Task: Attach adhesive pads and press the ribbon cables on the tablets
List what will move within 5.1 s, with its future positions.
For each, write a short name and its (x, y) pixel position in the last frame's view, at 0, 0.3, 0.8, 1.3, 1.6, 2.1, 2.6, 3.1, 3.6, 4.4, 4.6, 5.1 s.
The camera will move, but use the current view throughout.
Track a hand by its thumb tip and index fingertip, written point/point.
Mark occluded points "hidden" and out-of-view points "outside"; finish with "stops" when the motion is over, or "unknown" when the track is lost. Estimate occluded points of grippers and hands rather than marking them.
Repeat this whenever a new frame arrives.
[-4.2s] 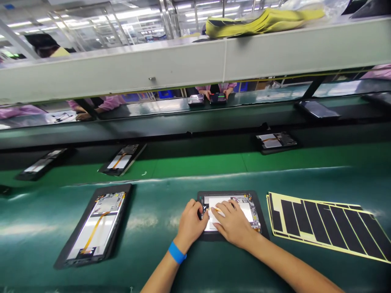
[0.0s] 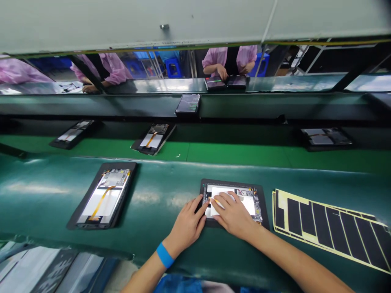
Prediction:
left hand: (202, 215)/(209, 202) (203, 215)/(210, 202) (202, 216)/(209, 202) (201, 215)/(211, 202) (201, 215)/(211, 201) (201, 214)/(210, 202) (216, 207)/(221, 199) (279, 231)/(281, 215) stops
right hand: (213, 216)/(210, 202) (214, 216)/(211, 201) (213, 217)/(210, 202) (214, 210)/(209, 201) (212, 196)/(211, 193) (217, 194)/(214, 192) (303, 207)/(299, 209) (289, 209)/(282, 207) (287, 208)/(281, 210) (285, 206)/(285, 211) (284, 206)/(285, 211) (287, 210)/(287, 214)

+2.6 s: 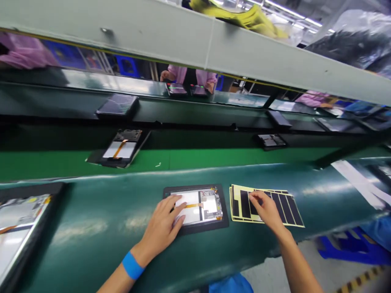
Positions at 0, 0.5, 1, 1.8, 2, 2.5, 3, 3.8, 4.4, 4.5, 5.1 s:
black adhesive strip: hidden hidden hidden hidden hidden hidden hidden (241, 203) (250, 211) (250, 212) (247, 220)
left hand: (181, 215)/(186, 205) (237, 222)/(237, 207) (238, 222)/(236, 207) (238, 222)/(237, 207) (238, 221)/(237, 205) (238, 220)/(237, 205) (238, 220)/(236, 202) (238, 220)/(236, 203) (238, 220)/(236, 203) (238, 220)/(237, 203) (213, 185)/(231, 181)
right hand: (250, 196)/(249, 198) (242, 200)/(238, 200) (241, 200)/(238, 202) (239, 198)/(240, 203) (239, 199)/(240, 203) (241, 201)/(242, 205) (241, 199)/(241, 203) (243, 201)/(243, 205) (252, 209)/(250, 211) (253, 210)/(252, 212) (247, 217)/(244, 221)

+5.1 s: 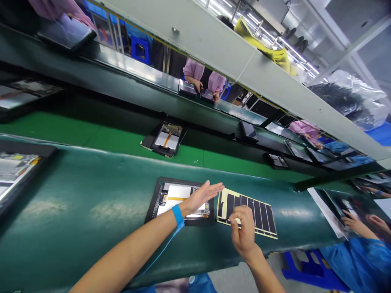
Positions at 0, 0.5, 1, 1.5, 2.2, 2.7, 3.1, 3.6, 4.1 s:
open tablet on black foam pad: (182, 200) (182, 200) (182, 200) (182, 200) (183, 201) (183, 200) (184, 202) (187, 198) (234, 157)
black adhesive strip: (233, 220) (199, 210) (201, 206) hidden hidden hidden hidden (143, 210) (144, 203)
left hand: (208, 183)/(224, 184) (202, 198)/(213, 211) (204, 214)/(209, 219) (148, 219)/(158, 207) (157, 220)/(166, 202) (160, 216)/(168, 201) (152, 209)/(155, 194) (154, 207)/(155, 198) (156, 205)/(155, 195)
right hand: (234, 217)/(230, 221) (209, 202)/(207, 207) (208, 200)/(206, 204) (176, 201)/(175, 204) (169, 195)/(168, 198) (178, 193)/(178, 189) (210, 209)/(214, 200) (211, 209)/(215, 193) (248, 169)/(250, 167)

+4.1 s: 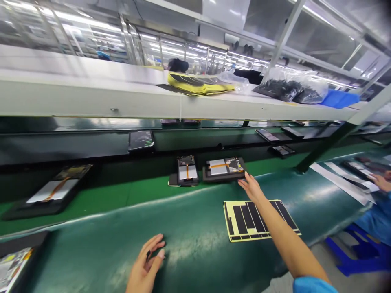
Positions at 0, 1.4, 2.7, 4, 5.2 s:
open tablet on black foam pad: (224, 168) (235, 168) stops
open tablet on black foam pad: (187, 169) (188, 186) (180, 246) (186, 242) (186, 240)
black adhesive strip: (148, 254) (135, 268) (126, 266) hidden hidden
left hand: (160, 252)/(159, 240) (150, 259)/(151, 247) (138, 255)/(140, 248) (145, 278)/(151, 257) (146, 278)/(151, 257)
right hand: (240, 174)/(244, 171) (198, 192)/(195, 195) (198, 256)/(194, 232) (155, 271)/(151, 254) (156, 274)/(150, 256)

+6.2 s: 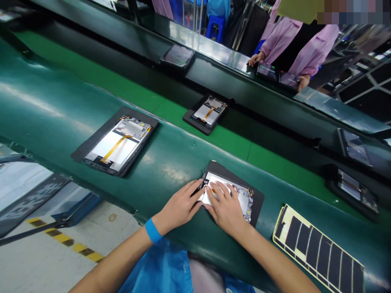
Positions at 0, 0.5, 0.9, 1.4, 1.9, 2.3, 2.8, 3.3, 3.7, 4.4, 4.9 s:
left hand: (200, 201)/(208, 189) (199, 201)/(207, 189) (199, 201)/(206, 190) (200, 201)/(207, 190) (199, 202)/(207, 192) (198, 199)/(205, 189) (195, 189)/(198, 190) (203, 187)/(200, 191) (201, 185)/(199, 192) (197, 199)/(206, 190) (197, 202)/(207, 190)
right hand: (206, 203)/(206, 188) (208, 203)/(206, 188) (205, 206)/(205, 189) (211, 196)/(206, 189) (207, 184)/(207, 179) (212, 182)/(210, 177) (216, 197)/(212, 188) (211, 201)/(208, 191) (210, 202)/(207, 191) (208, 203)/(205, 190) (206, 204)/(205, 192)

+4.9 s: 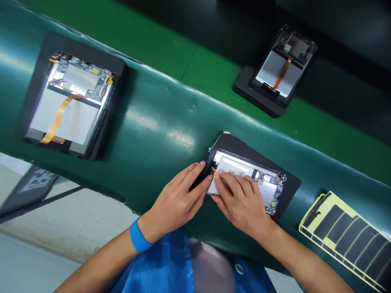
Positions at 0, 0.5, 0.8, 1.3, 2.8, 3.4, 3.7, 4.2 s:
open tablet on black foam pad: (247, 181) (246, 180) (245, 180) (244, 180) (240, 188) (243, 207) (248, 217) (248, 217)
black adhesive strip: hidden hidden hidden hidden hidden (172, 179) (170, 184) (138, 178)
left hand: (201, 192)/(214, 178) (201, 191)/(211, 178) (201, 191)/(211, 178) (202, 192)/(211, 178) (189, 192)/(200, 169) (148, 177)/(191, 147) (131, 192)/(180, 142) (114, 191)/(159, 133)
right hand: (214, 195)/(212, 178) (215, 196)/(214, 177) (216, 195)/(215, 176) (216, 196)/(216, 177) (223, 192)/(218, 177) (218, 196)/(211, 193) (184, 193)/(186, 188) (202, 188)/(207, 195)

